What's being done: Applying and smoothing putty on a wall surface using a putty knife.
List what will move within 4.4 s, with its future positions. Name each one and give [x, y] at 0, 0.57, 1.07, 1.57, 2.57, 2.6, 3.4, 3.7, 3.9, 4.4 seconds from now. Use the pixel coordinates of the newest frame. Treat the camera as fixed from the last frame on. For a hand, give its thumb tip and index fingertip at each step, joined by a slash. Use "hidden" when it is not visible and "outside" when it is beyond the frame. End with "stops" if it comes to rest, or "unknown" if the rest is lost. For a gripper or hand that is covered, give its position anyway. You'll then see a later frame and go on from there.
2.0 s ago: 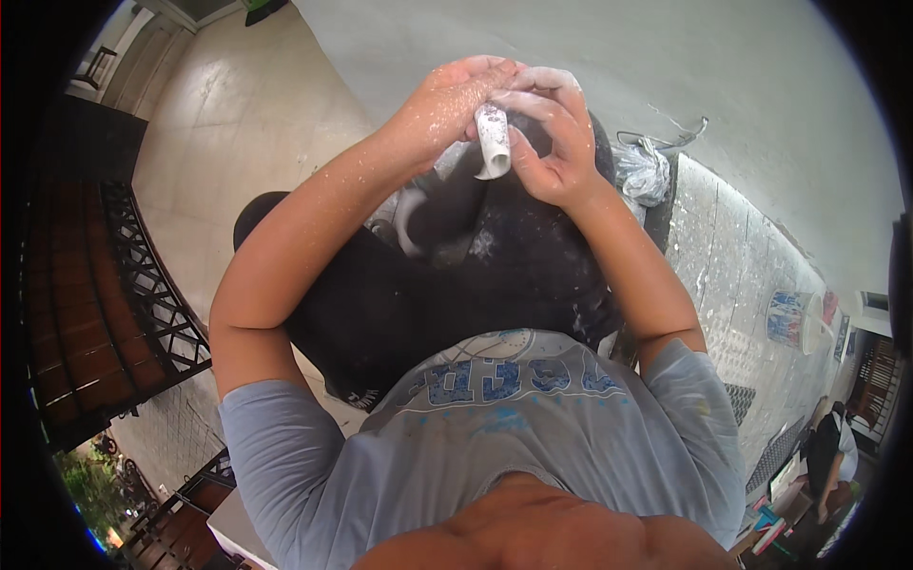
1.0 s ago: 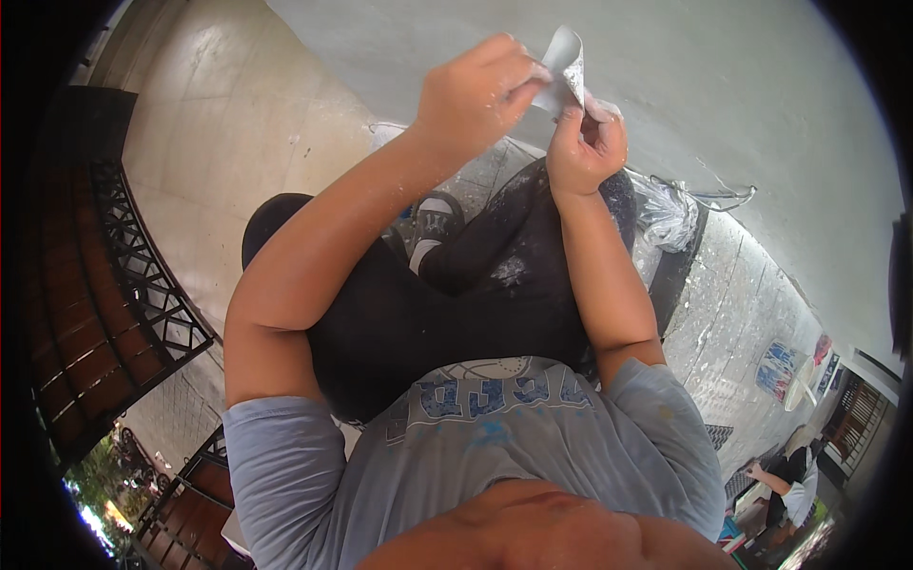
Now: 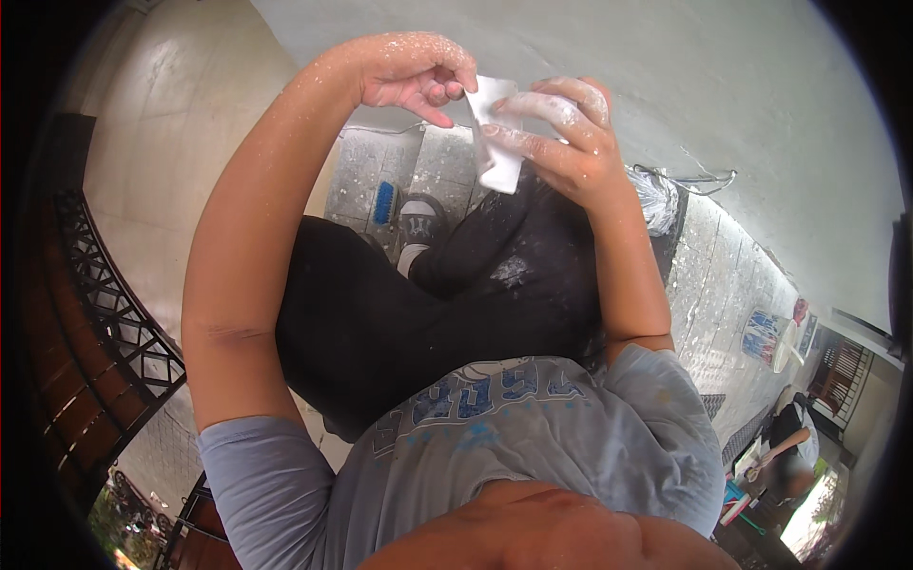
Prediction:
folded dusty sandpaper sheet: [495, 133] [673, 10] [621, 2] [621, 6] [622, 12] [600, 12] [588, 23] [589, 26] [589, 28] hidden
left hand: [476, 75]/[472, 82] [423, 18]/[420, 31] [313, 66]/[306, 74] [312, 82]/[306, 85] [313, 85]/[307, 89] [314, 84]/[308, 87] [311, 82]/[303, 86] [314, 82]/[306, 86] [309, 81]/[302, 84] [305, 83]/[296, 88]
right hand: [529, 144]/[509, 132] [640, 23]/outside [594, 17]/outside [592, 24]/outside [577, 26]/[576, 16] [578, 29]/[576, 20] [572, 35]/[573, 28] [584, 19]/outside [565, 33]/[570, 5] [570, 28]/outside

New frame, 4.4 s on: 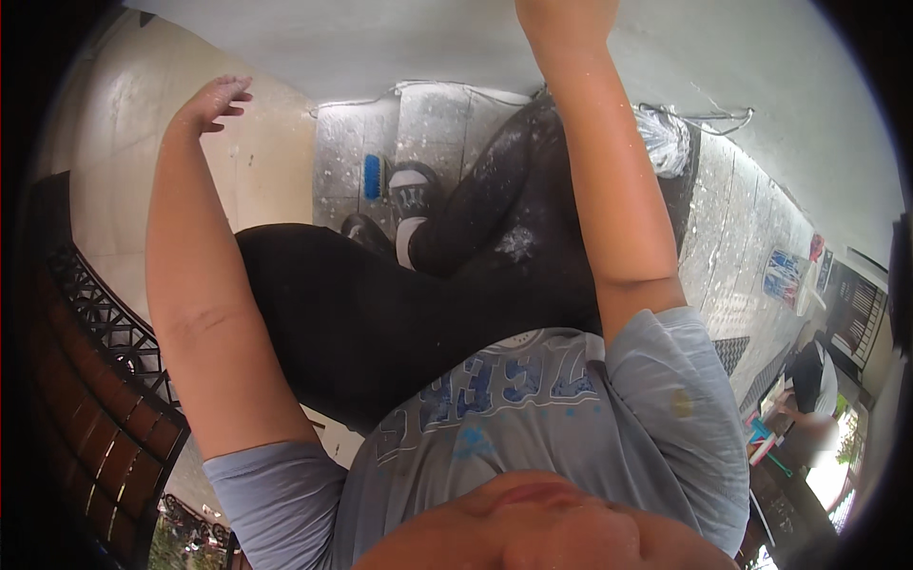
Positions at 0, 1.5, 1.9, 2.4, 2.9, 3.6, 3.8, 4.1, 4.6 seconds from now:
folded dusty sandpaper sheet: hidden [418, 149] [419, 169] [419, 174] stops
right hand: outside [450, 157]/[437, 155] [449, 177]/[434, 171] [452, 181]/[437, 179] [450, 183]/[437, 177] [455, 176]/[439, 175] [455, 175]/[435, 172] [450, 176]/[434, 168] [457, 179]/[430, 173]

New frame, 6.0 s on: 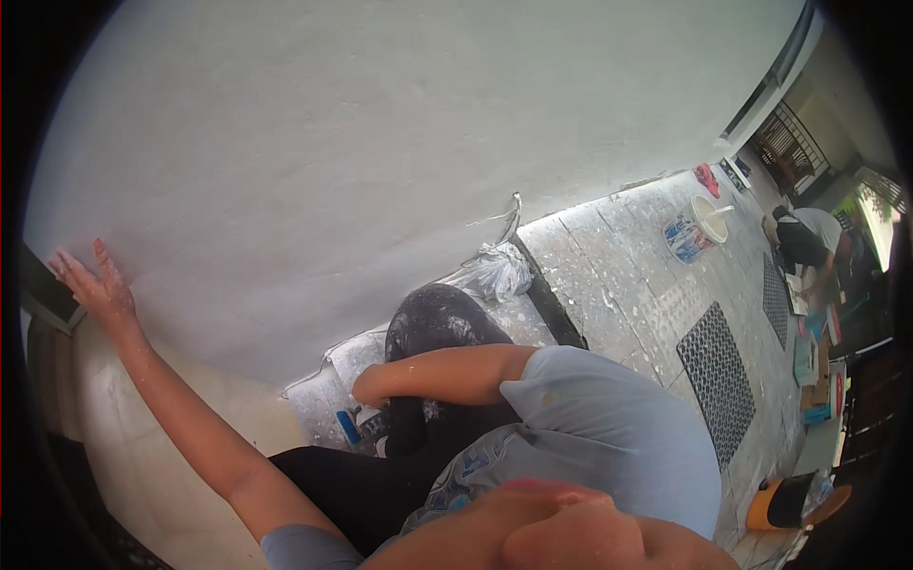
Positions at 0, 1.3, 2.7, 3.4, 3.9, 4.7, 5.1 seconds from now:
left hand: [104, 238]/[62, 248] [169, 203]/[107, 192] [170, 356]/[169, 367] [183, 316]/[147, 327] [221, 379]/[217, 385] [220, 387]/[214, 392] [221, 389]/[215, 393]

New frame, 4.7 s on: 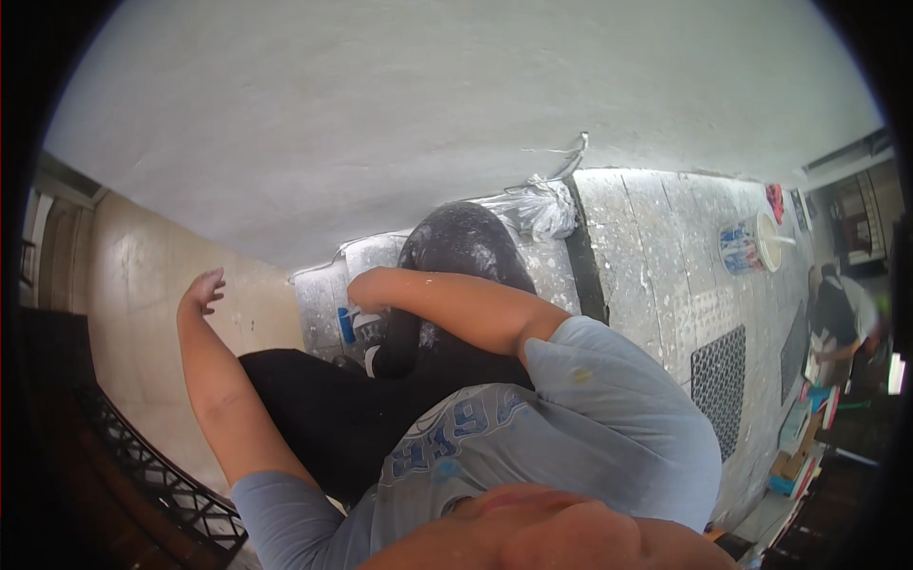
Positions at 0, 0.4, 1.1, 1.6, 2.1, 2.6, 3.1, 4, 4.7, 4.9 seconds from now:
folded dusty sandpaper sheet: hidden hidden hidden hidden hidden hidden [742, 33] hidden hidden [706, 51]
left hand: [222, 267]/[216, 271] [223, 269]/[218, 272] [229, 265]/[225, 268] [234, 252]/[230, 253] [242, 189]/[221, 211] [221, 179]/[207, 178] [218, 185]/[181, 167] [214, 202]/[176, 181] [212, 209]/[177, 186] [212, 210]/[176, 188]
right hand: [371, 313]/[360, 306] [370, 311]/[362, 307] [377, 302]/[369, 302] [368, 304]/[361, 298] [375, 310]/[362, 302] [371, 305]/[357, 299] [719, 38]/[733, 18] [744, 6]/outside [754, 0]/outside [696, 56]/[702, 33]

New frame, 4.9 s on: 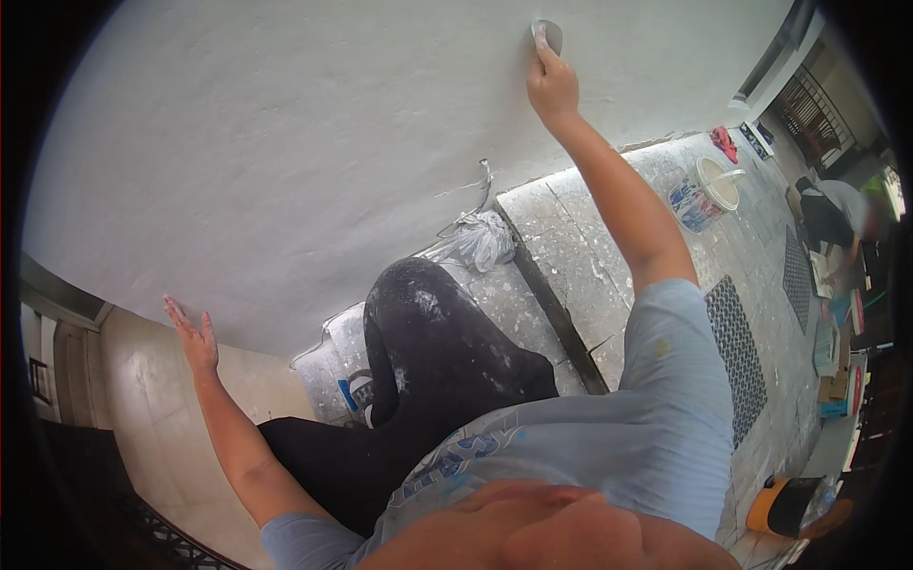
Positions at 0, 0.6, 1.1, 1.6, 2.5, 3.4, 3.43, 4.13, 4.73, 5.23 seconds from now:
folded dusty sandpaper sheet: [546, 37] hidden hidden [583, 30] outside [582, 25] [582, 25] outside [579, 2] [574, 7]
right hand: [540, 47]/[536, 22] outside outside [577, 49]/[570, 30] outside [579, 33]/[574, 19] [577, 37]/[570, 20] [578, 8]/outside outside [570, 22]/[565, 13]

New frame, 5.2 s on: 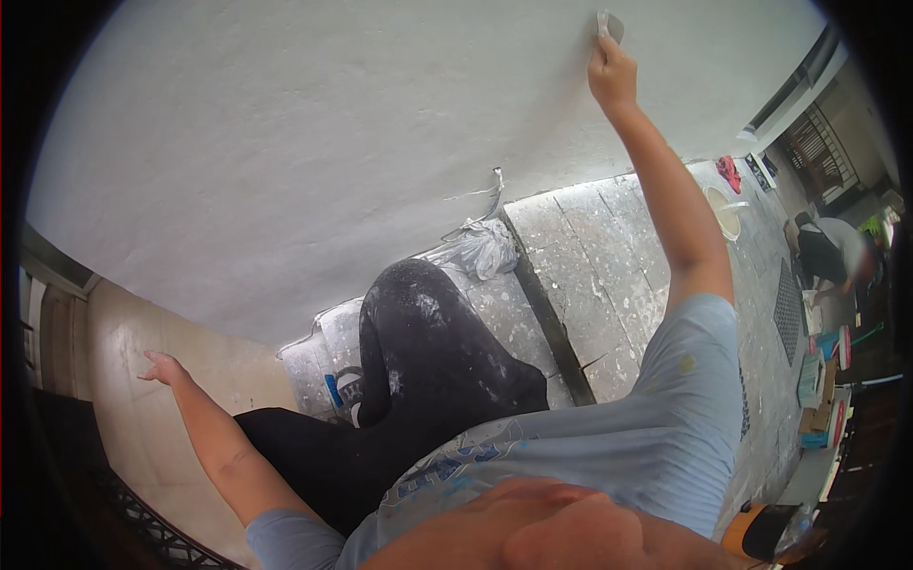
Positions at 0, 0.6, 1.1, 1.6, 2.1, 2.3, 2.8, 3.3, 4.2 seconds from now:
folded dusty sandpaper sheet: [609, 27] [607, 10] [584, 97] [560, 175] [544, 272] [544, 279] [539, 286] stops
left hand: [146, 346]/[141, 378] [151, 344]/[144, 375] [149, 345]/[145, 376] [154, 327]/[134, 342] [266, 130]/[234, 89] outside [610, 109]/[645, 110] [586, 99]/[611, 76] unknown
right hand: [603, 41]/[599, 32] [596, 24]/[591, 14] outside [554, 187]/[552, 180] [548, 267]/[544, 275] [550, 277]/[544, 286] [542, 286]/[538, 296] [544, 285]/[539, 293] [542, 282]/[535, 289]

